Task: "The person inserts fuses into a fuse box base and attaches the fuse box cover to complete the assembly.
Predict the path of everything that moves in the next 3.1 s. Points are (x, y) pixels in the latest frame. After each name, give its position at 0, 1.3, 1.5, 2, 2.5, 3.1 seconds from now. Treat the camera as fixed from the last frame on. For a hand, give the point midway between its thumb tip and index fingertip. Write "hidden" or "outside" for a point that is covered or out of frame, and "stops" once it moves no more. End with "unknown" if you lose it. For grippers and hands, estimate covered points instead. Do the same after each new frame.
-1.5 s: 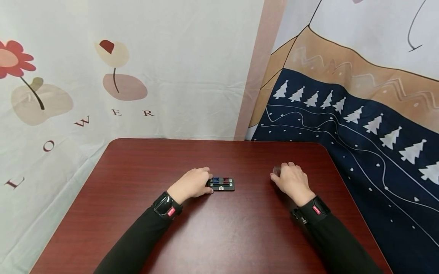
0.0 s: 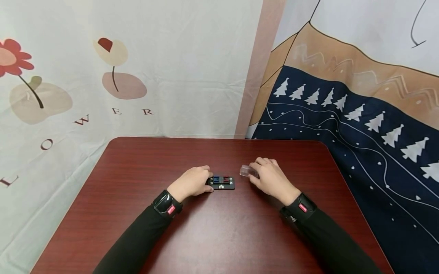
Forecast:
clear plastic fuse box cover: (248, 171) (218, 176) stops
right hand: (251, 172) (221, 178) (221, 179) (221, 179) (227, 177) (227, 179)

